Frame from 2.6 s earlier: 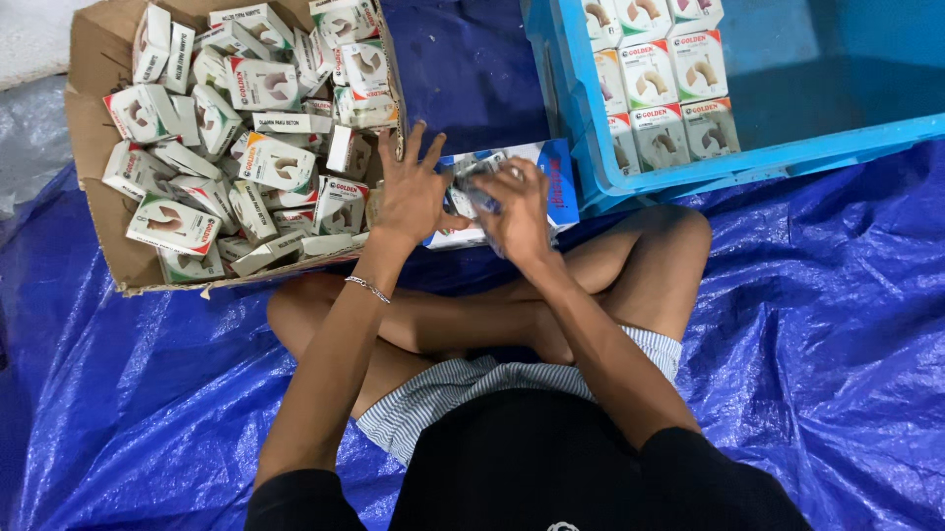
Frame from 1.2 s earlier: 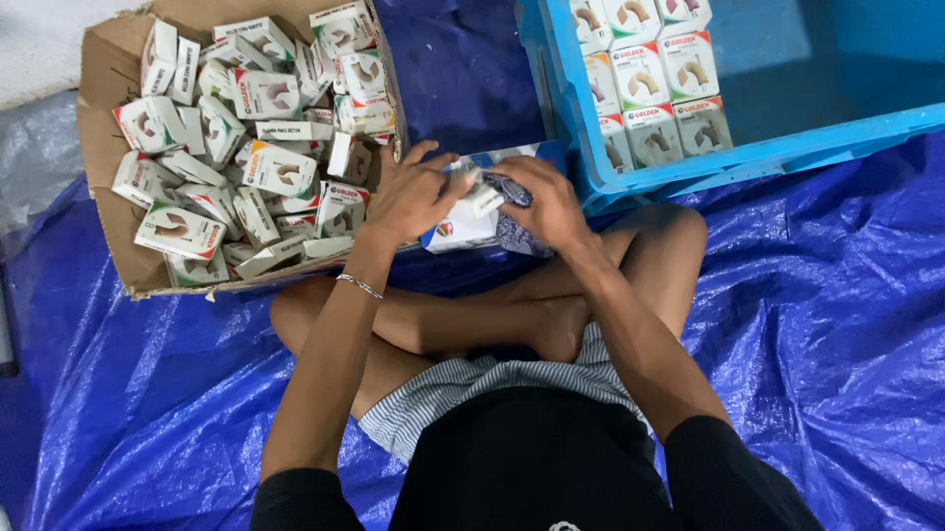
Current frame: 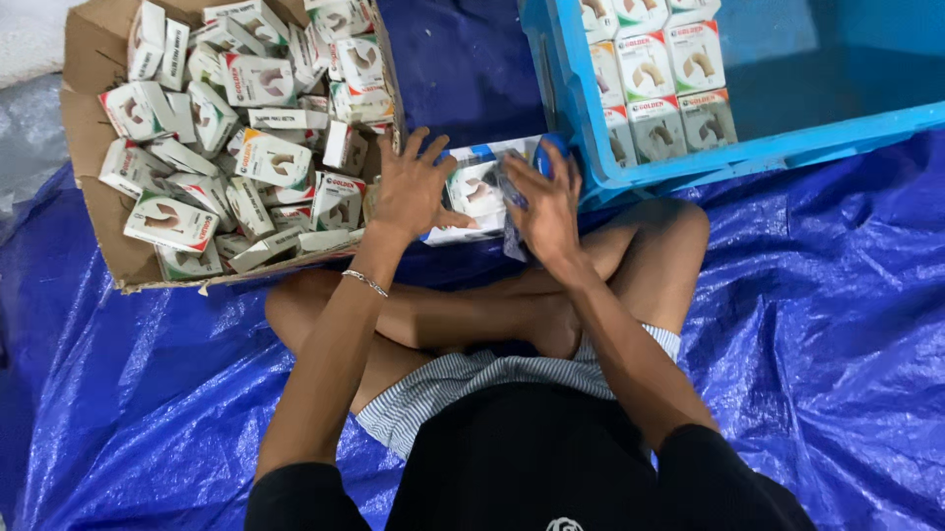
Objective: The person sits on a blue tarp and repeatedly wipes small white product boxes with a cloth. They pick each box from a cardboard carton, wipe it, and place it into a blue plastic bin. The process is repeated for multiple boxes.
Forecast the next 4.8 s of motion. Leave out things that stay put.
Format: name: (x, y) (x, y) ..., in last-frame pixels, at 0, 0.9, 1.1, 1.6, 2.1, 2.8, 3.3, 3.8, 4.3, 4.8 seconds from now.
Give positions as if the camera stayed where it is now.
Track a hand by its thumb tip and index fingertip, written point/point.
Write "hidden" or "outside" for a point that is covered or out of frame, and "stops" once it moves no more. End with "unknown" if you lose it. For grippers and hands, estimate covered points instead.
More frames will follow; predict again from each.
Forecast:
small white product box: (478, 192) (478, 184) (475, 189) (475, 184) (469, 198) (465, 191) (453, 182) (486, 147) (602, 68) (629, 63)
blue-gray patterned cloth: (514, 214) (473, 206) (513, 202) (512, 199) (509, 207) (500, 227) (502, 210) (496, 220) stops
left hand: (472, 224)/(453, 169) (470, 220)/(450, 166) (476, 224)/(452, 170) (482, 218)/(447, 166) (478, 232)/(457, 160) (471, 229)/(446, 161) (452, 226)/(429, 151) (490, 200)/(459, 112) (595, 129)/(590, 0) (611, 110)/(602, 47)
right hand: (504, 195)/(502, 169) (470, 219)/(463, 198) (502, 198)/(499, 176) (505, 186)/(506, 167) (491, 165)/(488, 147) (494, 188)/(497, 177) (490, 169)/(497, 150) (501, 208)/(510, 85) (628, 120)/outside (651, 104)/(634, 18)

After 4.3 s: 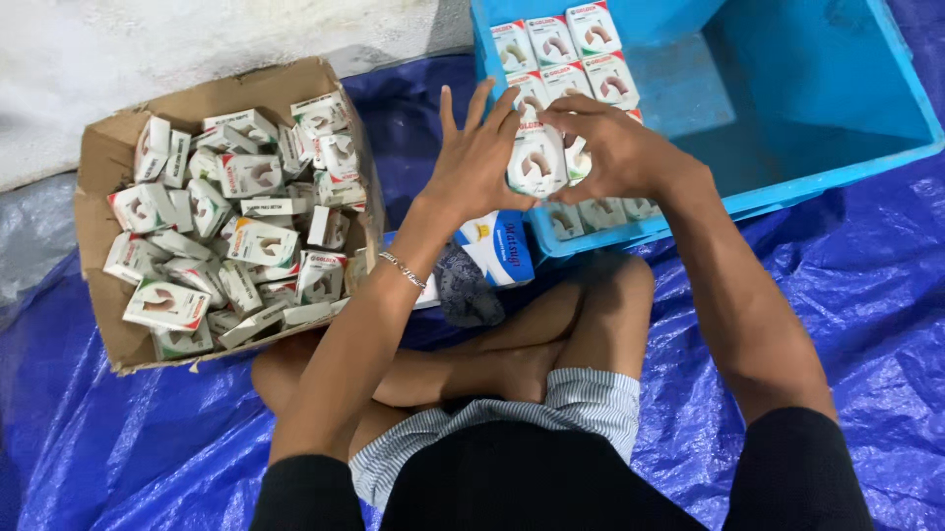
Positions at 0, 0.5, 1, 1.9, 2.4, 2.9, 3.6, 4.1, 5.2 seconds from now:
small white product box: (534, 161) (563, 150) (547, 138) (547, 148) stops
small white product box: (328, 227) (328, 227) (328, 227) (328, 227) (328, 227) (325, 230) (329, 230) (388, 243) (434, 251)
blue-gray patterned cloth: (464, 286) (464, 286) (464, 286) (464, 286) (464, 286) (464, 286) (464, 286) (464, 286) (476, 246)
left hand: (537, 207)/(520, 109) (554, 186)/(541, 137) (539, 180)/(531, 183) (465, 177)/(459, 177) (324, 222)/(325, 219) (321, 248)/(318, 250) (329, 266)/(293, 190) (380, 289)/(363, 212) (422, 297)/(413, 226)
right hand: (559, 202)/(536, 111) (584, 183)/(563, 115) (557, 184)/(547, 158) (466, 191)/(464, 175) (332, 234)/(331, 222) (339, 223)/(346, 227) (316, 210)/(322, 210) (380, 198)/(384, 211) (496, 268)/(449, 221)

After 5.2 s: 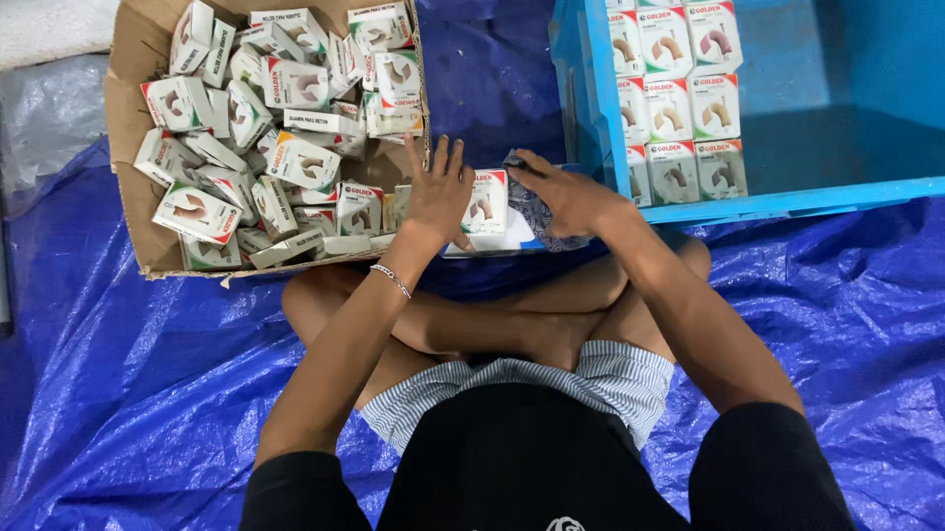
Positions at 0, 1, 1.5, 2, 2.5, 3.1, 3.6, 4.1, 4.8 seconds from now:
blue-gray patterned cloth: (533, 202) (535, 199) (501, 184) (505, 199) (507, 217) (513, 226) (494, 232) (510, 188) (540, 193)
left hand: (464, 247)/(467, 170) (473, 246)/(472, 173) (480, 245)/(472, 173) (477, 245)/(470, 173) (482, 247)/(472, 177) (485, 244)/(472, 178) (484, 243)/(471, 175) (491, 245)/(473, 178) (493, 242)/(473, 176)
right hand: (553, 228)/(511, 170) (519, 235)/(522, 173) (511, 204)/(488, 174) (509, 218)/(501, 195) (498, 236)/(498, 210) (501, 242)/(506, 217) (482, 244)/(484, 221) (502, 200)/(504, 176) (538, 191)/(547, 169)

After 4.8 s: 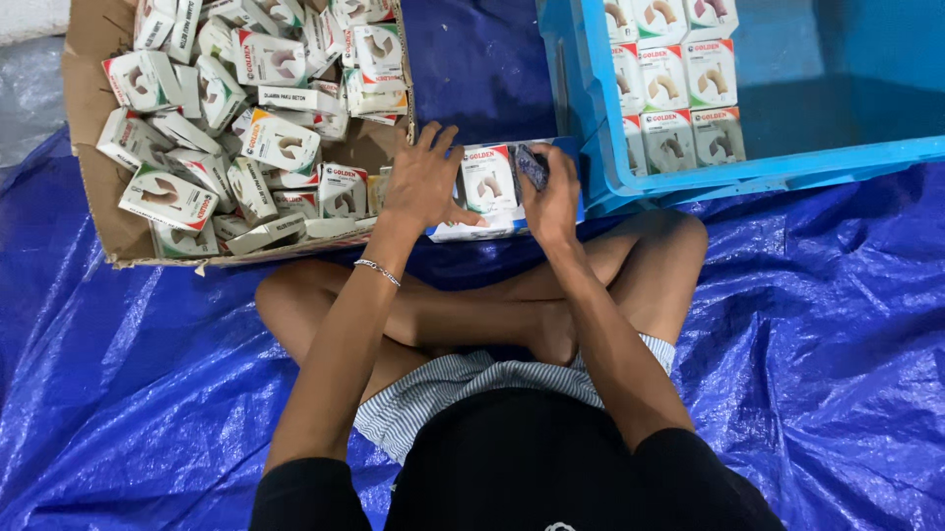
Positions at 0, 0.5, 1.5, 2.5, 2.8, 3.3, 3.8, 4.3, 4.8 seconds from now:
blue-gray patterned cloth: (530, 168) (527, 158) (530, 166) (533, 215) (533, 178) (525, 172) (532, 216) (541, 168) (538, 184)
left hand: (483, 221)/(460, 152) (485, 221)/(463, 151) (497, 189)/(457, 165) (488, 209)/(459, 166) (499, 195)/(455, 184) (485, 225)/(463, 163) (484, 220)/(462, 159) (492, 207)/(458, 145) (481, 209)/(462, 170)
right hand: (528, 166)/(537, 141) (514, 159)/(521, 140) (519, 167)/(527, 143) (513, 213)/(524, 200) (518, 174)/(526, 157) (505, 169)/(514, 160) (508, 220)/(521, 205) (525, 165)/(536, 149) (520, 183)/(523, 167)

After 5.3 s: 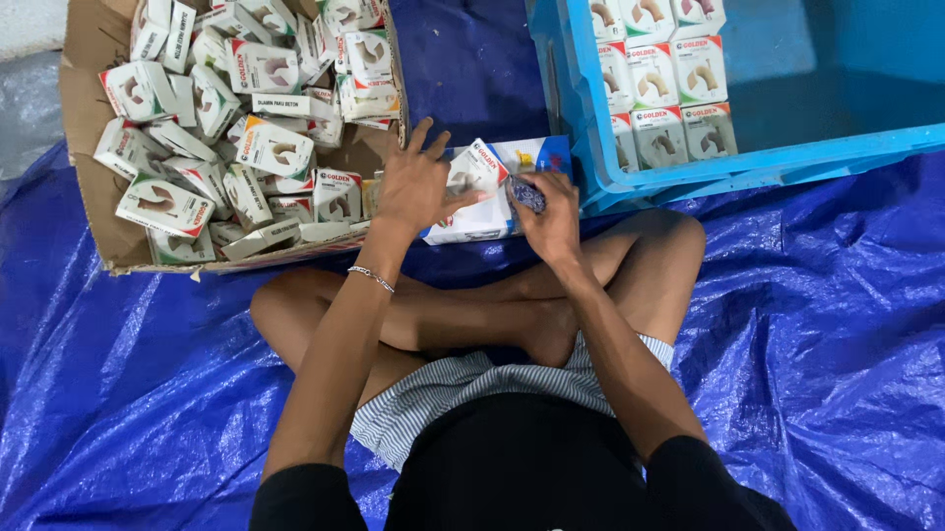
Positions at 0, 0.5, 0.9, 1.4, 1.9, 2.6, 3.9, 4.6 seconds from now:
small white product box: (475, 174) (479, 195) (474, 191) (474, 195) (473, 186) (477, 181) (476, 190) (477, 192)
blue-gray patterned cloth: (527, 195) (522, 175) (527, 202) (476, 178) (480, 220) (512, 195) (506, 141) (481, 161)
left hand: (479, 197)/(445, 173) (479, 231)/(456, 168) (473, 232)/(466, 164) (472, 236)/(448, 170) (467, 229)/(445, 164) (476, 222)/(455, 160) (480, 178)/(450, 169) (475, 233)/(451, 160)
right hand: (509, 192)/(517, 181) (504, 166)/(512, 154) (518, 206)/(512, 181) (479, 189)/(465, 164) (481, 231)/(467, 209) (492, 225)/(496, 175) (484, 156)/(497, 116) (487, 172)/(471, 141)

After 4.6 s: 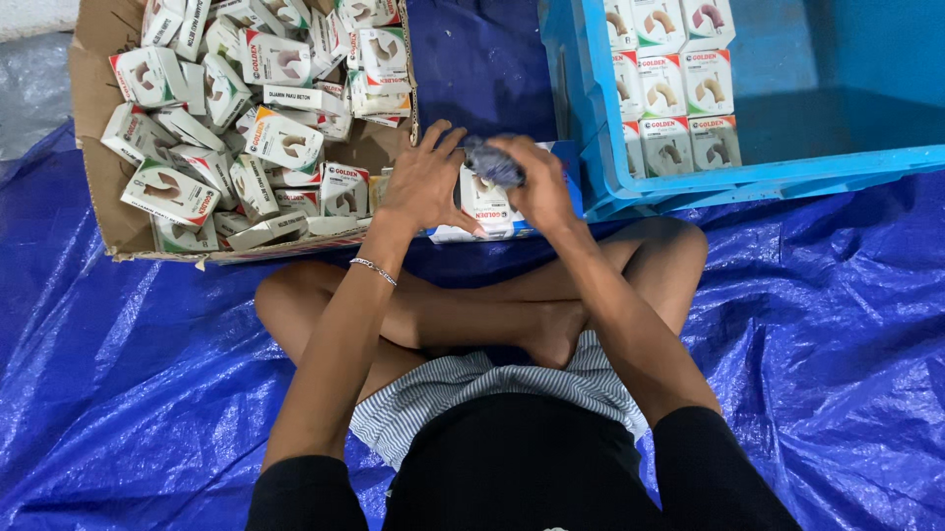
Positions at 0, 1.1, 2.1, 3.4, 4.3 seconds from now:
blue-gray patterned cloth: (492, 162) (486, 184) (501, 199) (504, 189) (485, 182)
right hand: (497, 174)/(484, 142) (484, 192)/(477, 170) (497, 213)/(497, 187) (500, 204)/(505, 180) (476, 188)/(477, 170)

